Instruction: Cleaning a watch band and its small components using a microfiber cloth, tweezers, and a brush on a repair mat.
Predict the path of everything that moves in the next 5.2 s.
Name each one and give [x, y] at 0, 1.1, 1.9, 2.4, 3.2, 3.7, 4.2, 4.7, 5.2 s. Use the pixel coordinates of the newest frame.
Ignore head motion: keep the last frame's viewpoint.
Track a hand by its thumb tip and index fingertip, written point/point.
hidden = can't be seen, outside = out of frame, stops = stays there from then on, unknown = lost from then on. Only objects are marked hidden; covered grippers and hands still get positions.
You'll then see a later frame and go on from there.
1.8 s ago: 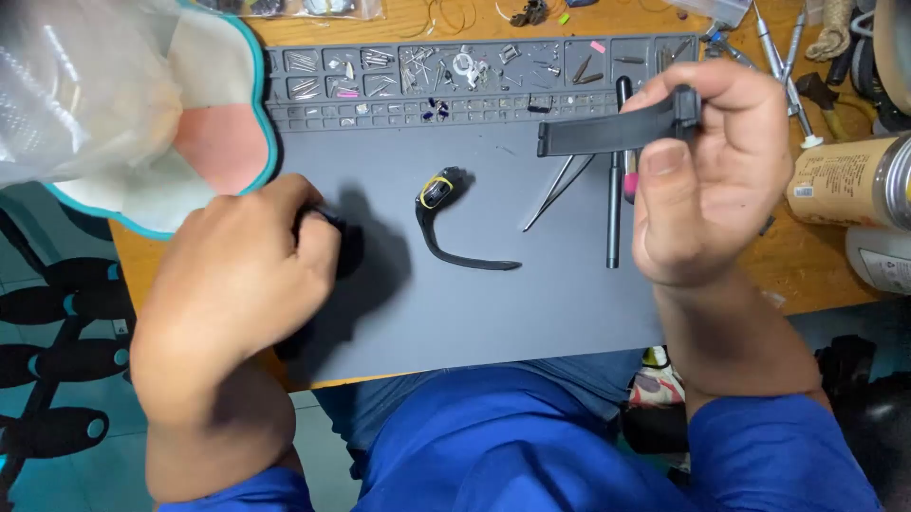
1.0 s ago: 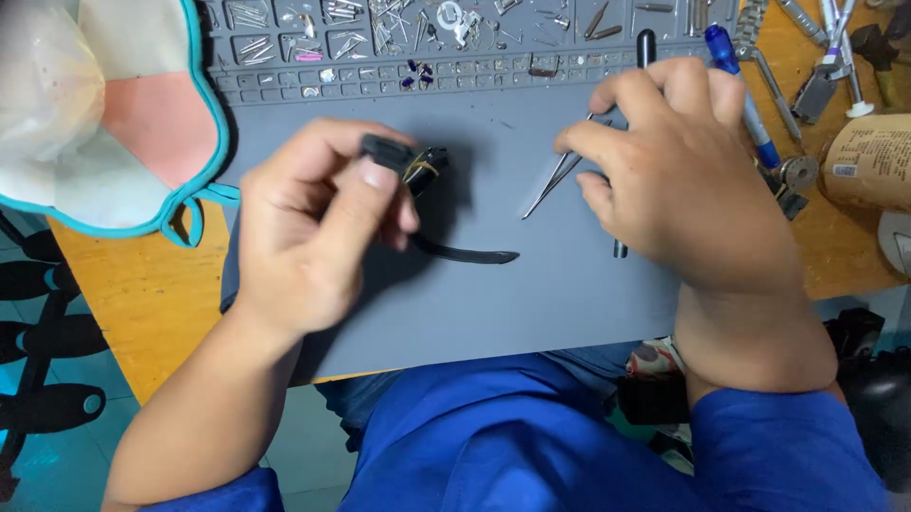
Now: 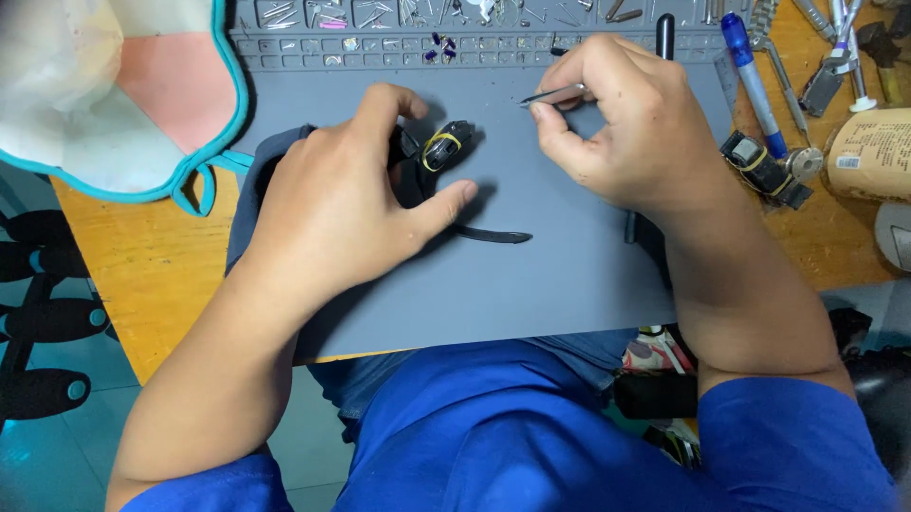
black watch with yellow rubber band: [447, 146] [489, 157] [486, 173] [457, 166] stops
black watch strap half: [404, 168] [436, 159] [441, 178] [380, 118] [463, 220] [462, 225] [466, 221] [459, 204] [463, 210]
metal tweezers: [558, 94] [614, 95] [627, 93] [657, 80] [642, 172] [631, 170] [636, 160] [699, 69] [543, 134]
left hand: [472, 192]/[418, 123] [483, 165]/[475, 170] [481, 185]/[467, 178] [422, 112]/[415, 58] [498, 210]/[507, 188] [496, 215]/[505, 203] [498, 214]/[506, 174] [491, 200]/[491, 156] [497, 208]/[496, 142]
right hand: [548, 103]/[559, 93] [560, 109]/[600, 95] [580, 110]/[612, 95] [607, 89]/[644, 80] [599, 182]/[645, 157] [590, 179]/[635, 154] [592, 169]/[640, 147] [653, 99]/[678, 59] [557, 145]/[552, 100]

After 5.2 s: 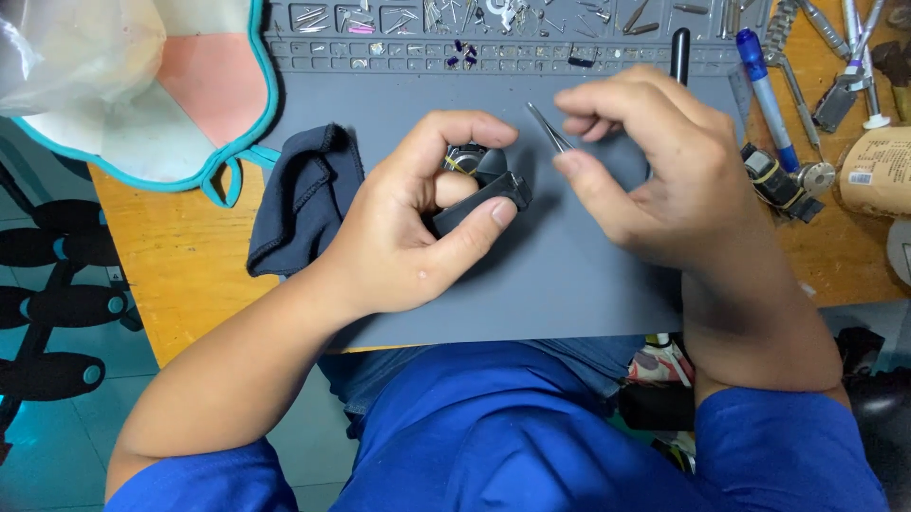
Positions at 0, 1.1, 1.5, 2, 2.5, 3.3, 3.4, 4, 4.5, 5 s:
black watch with yellow rubber band: [468, 159] [468, 159] [468, 159] [468, 159] [468, 159] [467, 182] [471, 184] [488, 162] [535, 128] [550, 91]
black watch strap half: [473, 205] [485, 225] [486, 227] [518, 206] [502, 183] [587, 163] [585, 163] [572, 235] [577, 223] [563, 168]
left hand: [506, 204]/[507, 140] [516, 230]/[532, 170] [515, 236]/[535, 180] [504, 211]/[514, 224] [497, 184]/[484, 196] [503, 206]/[423, 177] [515, 216]/[434, 176] [499, 191]/[474, 173] [455, 183]/[448, 137] [558, 402]/[597, 236]
right hand: [566, 147]/[562, 103] [538, 236]/[531, 199] [538, 233]/[530, 201] [549, 206]/[537, 172] [526, 213]/[541, 127] [581, 119]/[575, 90] [579, 118]/[571, 86] [548, 195]/[534, 177] [558, 154]/[542, 131] [563, 122]/[558, 91]

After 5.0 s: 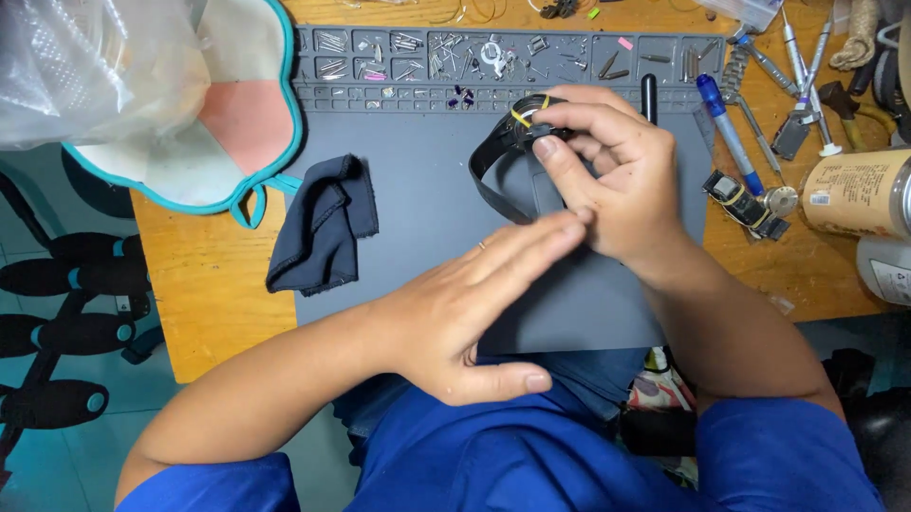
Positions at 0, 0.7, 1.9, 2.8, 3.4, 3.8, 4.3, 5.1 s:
black watch with yellow rubber band: [531, 118] [534, 130] [483, 163] [486, 167] [498, 175] [503, 174] [502, 177] [504, 183]
black watch strap half: [545, 182] [553, 206] [556, 213] [558, 213] [553, 206] [536, 177] [534, 182] [568, 216]
left hand: [545, 380]/[572, 231] [478, 197]/[458, 128] [467, 183]/[463, 119] [478, 192]/[474, 155] [494, 193]/[498, 158] [494, 191]/[500, 163] [497, 194]/[501, 161] [500, 196]/[506, 168]
right hand: [544, 144]/[538, 118] [552, 159]/[552, 133] [550, 174]/[550, 144] [543, 172]/[560, 165] [544, 164]/[549, 177] [548, 168]/[551, 179] [540, 175]/[545, 183] [540, 189]/[535, 189]

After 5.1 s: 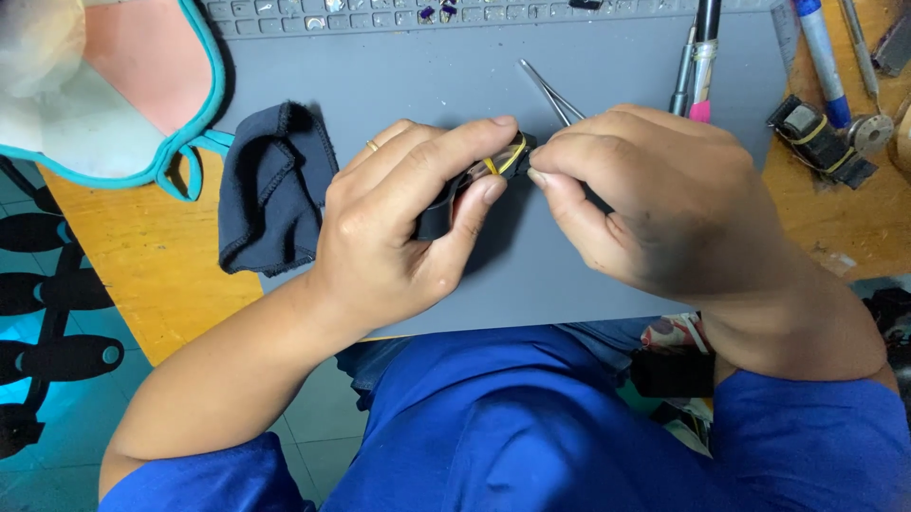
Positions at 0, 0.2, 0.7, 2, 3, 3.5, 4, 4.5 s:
black watch with yellow rubber band: [500, 158] [501, 160] [498, 160] [481, 164] [483, 174] [443, 150] [470, 182] [472, 141]
black watch strap half: [589, 196] [591, 198] [585, 194] [552, 213] [549, 222] [527, 209] [540, 231] [533, 201]
left hand: [494, 177]/[502, 137] [498, 176]/[505, 137] [497, 180]/[507, 134] [508, 186]/[488, 134] [506, 190]/[493, 148] [479, 160]/[445, 112] [498, 200]/[467, 152] [502, 165]/[474, 108]
right hand: [552, 154]/[544, 160] [549, 154]/[543, 163] [545, 150]/[552, 165] [529, 165]/[555, 141] [528, 170]/[553, 163] outside [621, 337]/[618, 309] [612, 288]/[646, 284]

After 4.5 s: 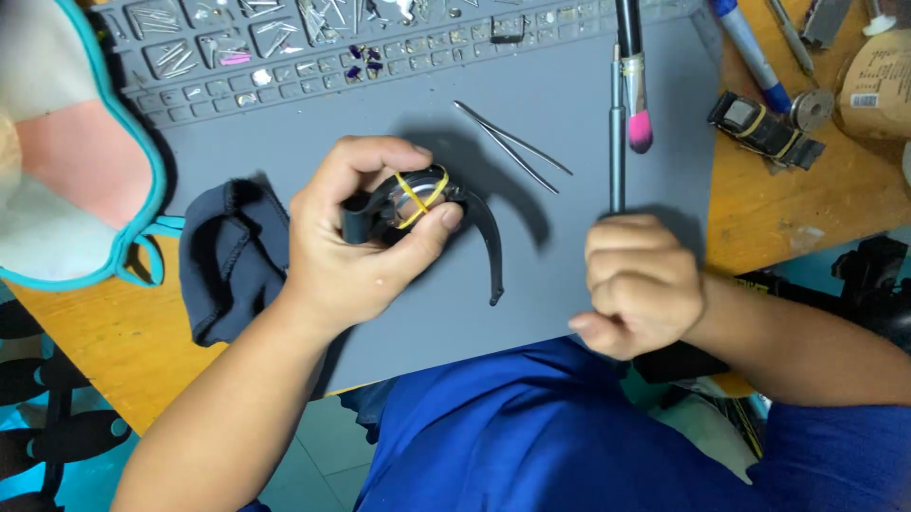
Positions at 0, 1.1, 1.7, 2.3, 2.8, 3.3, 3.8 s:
black watch with yellow rubber band: [419, 195] [399, 192] [380, 186] [383, 182] [386, 195] [386, 196] [390, 218]
black watch strap half: [488, 243] [482, 223] [473, 215] [470, 211] [472, 221] [433, 184] [473, 186]
gray pen-shaped screwdriver: [616, 142] [619, 152] [567, 104] [589, 59] [642, 136] [614, 278] [564, 293]
left hand: [453, 212]/[415, 163] [435, 199]/[397, 161] [418, 189]/[375, 153] [420, 187]/[379, 148] [418, 198]/[383, 148] [417, 192]/[394, 160] [432, 215]/[401, 187]
right hand: [574, 323]/[611, 308] [603, 184]/[623, 140] [568, 124]/[582, 75] [625, 68]/[601, 62] [559, 130]/[552, 114] [478, 242]/[487, 211] [464, 242]/[471, 221]

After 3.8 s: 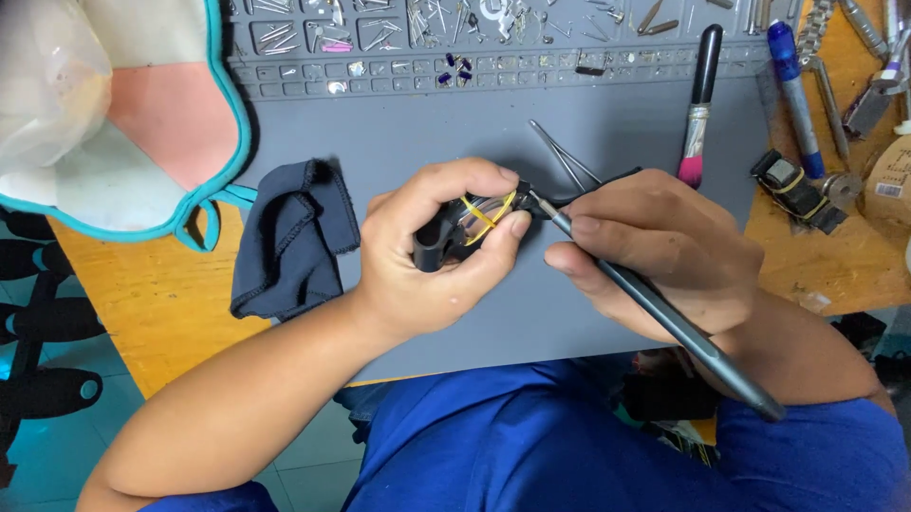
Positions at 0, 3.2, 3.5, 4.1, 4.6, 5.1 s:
black watch with yellow rubber band: [484, 215] [509, 243] [481, 250] [529, 236] [529, 259] [515, 251]
black watch strap half: [572, 196] hidden [565, 243] [594, 245] [583, 257] [572, 255]
gray pen-shaped screwdriver: [659, 307] hidden [604, 318] [628, 319] [619, 337] [607, 336]
left hand: [522, 219]/[504, 187] [535, 269]/[559, 212] [490, 271]/[503, 215] [526, 253]/[541, 205] [529, 277]/[540, 228] [517, 266]/[534, 225]

